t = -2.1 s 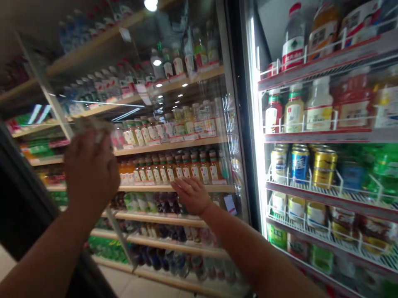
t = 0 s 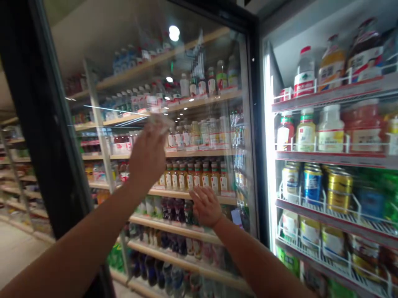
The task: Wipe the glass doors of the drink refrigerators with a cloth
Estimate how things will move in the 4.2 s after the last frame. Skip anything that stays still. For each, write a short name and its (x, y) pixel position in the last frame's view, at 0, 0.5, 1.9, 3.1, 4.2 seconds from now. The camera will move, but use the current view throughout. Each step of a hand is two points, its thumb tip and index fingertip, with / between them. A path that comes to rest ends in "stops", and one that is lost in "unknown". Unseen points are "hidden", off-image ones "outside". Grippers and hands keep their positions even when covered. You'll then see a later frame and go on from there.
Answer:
crumpled beige cloth: (160, 126) (179, 157) (135, 163) (186, 150) (196, 179)
black-framed glass refrigerator door: (171, 178) (171, 181) (181, 184) (181, 180) (190, 175)
left hand: (165, 149)/(171, 133) (168, 173)/(181, 164) (135, 188)/(144, 171) (174, 166)/(189, 154) (183, 190)/(193, 179)
right hand: (194, 206)/(189, 192) (193, 207)/(189, 192) (196, 206)/(190, 193) (195, 207)/(190, 193) (195, 195)/(188, 182)

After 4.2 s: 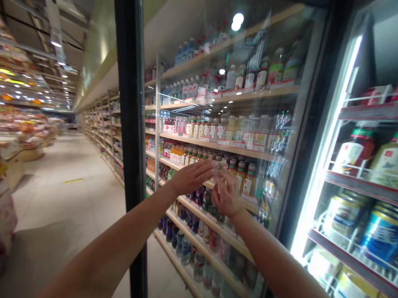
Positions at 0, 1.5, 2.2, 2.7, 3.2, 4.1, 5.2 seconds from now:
crumpled beige cloth: (220, 171) (251, 124) (241, 205) (251, 147) (296, 115) (261, 146) (236, 151)
black-framed glass refrigerator door: (215, 166) (214, 167) (212, 167) (213, 166) (213, 164) (210, 165) (206, 162)
left hand: (206, 176)/(217, 169) (198, 187)/(202, 174) stops
right hand: (215, 185)/(212, 171) (238, 133)/(236, 118) (233, 212)/(227, 203) (251, 153)/(244, 142) (290, 117)/(297, 105) (258, 156)/(256, 141) (232, 159)/(230, 144)

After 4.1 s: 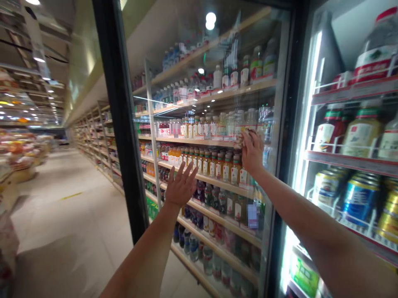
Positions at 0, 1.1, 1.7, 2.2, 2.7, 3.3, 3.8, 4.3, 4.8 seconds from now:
crumpled beige cloth: (246, 136) (225, 143) (223, 100) (215, 98) (219, 154) (216, 119) (217, 86) (212, 111) (222, 98)
right hand: (245, 145)/(242, 132) (223, 150)/(219, 138) (220, 107)/(214, 97) (205, 107)/(203, 95) (213, 166)/(206, 160) (204, 130)/(197, 117) (205, 92)/(200, 80) (200, 124)/(194, 112) (211, 108)/(206, 98)

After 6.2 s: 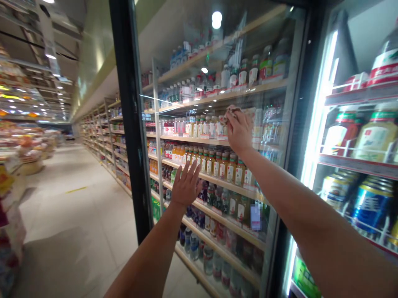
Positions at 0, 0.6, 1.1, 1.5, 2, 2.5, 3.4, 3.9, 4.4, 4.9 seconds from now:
crumpled beige cloth: (236, 116) (245, 113) (243, 120) (245, 124) (245, 124) (242, 135) (237, 116) (221, 126) (210, 179) (203, 181)
left hand: (201, 179)/(201, 164) (202, 179)/(202, 164) (201, 179)/(202, 164) (201, 179)/(202, 164) (201, 179)/(201, 164) (202, 180)/(202, 165) (201, 179)/(202, 165) (202, 179)/(201, 165) (205, 187)/(209, 176) (194, 193)/(204, 185)
right hand: (230, 122)/(224, 112) (237, 118)/(230, 110) (234, 129)/(228, 121) (238, 132)/(232, 125) (236, 134)/(230, 125) (237, 142)/(229, 136) (229, 126)/(223, 120) (211, 140)/(206, 129) (214, 187)/(205, 185) (229, 172)/(230, 156)

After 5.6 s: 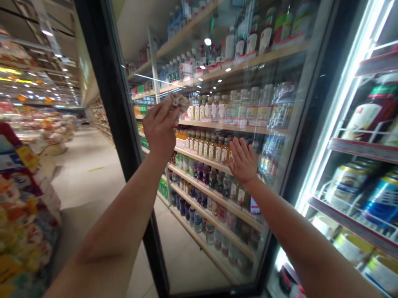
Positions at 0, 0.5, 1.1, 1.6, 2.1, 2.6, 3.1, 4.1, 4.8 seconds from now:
crumpled beige cloth: (187, 149) (178, 135) (174, 185) (145, 110) (178, 190) (152, 134) (195, 209) (170, 118) (212, 190)
black-framed glass refrigerator door: (210, 131) (211, 131) (213, 129) (212, 128) (213, 128) (209, 131) (201, 131) (203, 135) (204, 136)

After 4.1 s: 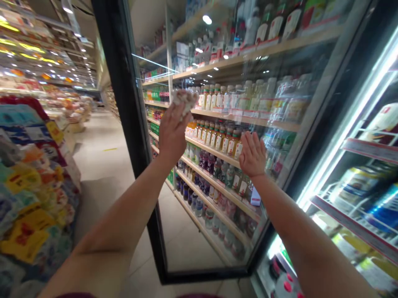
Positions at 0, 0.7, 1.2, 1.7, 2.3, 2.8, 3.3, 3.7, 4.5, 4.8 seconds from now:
crumpled beige cloth: (184, 101) (216, 175) (170, 96) (184, 155) (200, 111) (204, 116) (191, 115) (221, 69) (222, 78) (229, 70)
left hand: (185, 129)/(191, 118) (208, 186)/(216, 183) (175, 122)/(179, 111) (178, 171)/(188, 165) (195, 129)/(206, 119) (191, 133)/(202, 127) (188, 130)/(182, 116) (193, 131)/(190, 109) (193, 127)/(192, 111) (193, 127)/(191, 110)
right hand: (241, 153)/(242, 136) (241, 153)/(242, 136) (241, 152)/(242, 136) (241, 152)/(242, 136) (241, 153)/(242, 136) (233, 145)/(231, 127) (187, 131)/(177, 121) (214, 83)/(208, 73) (217, 94)/(209, 85) (222, 88)/(216, 83)

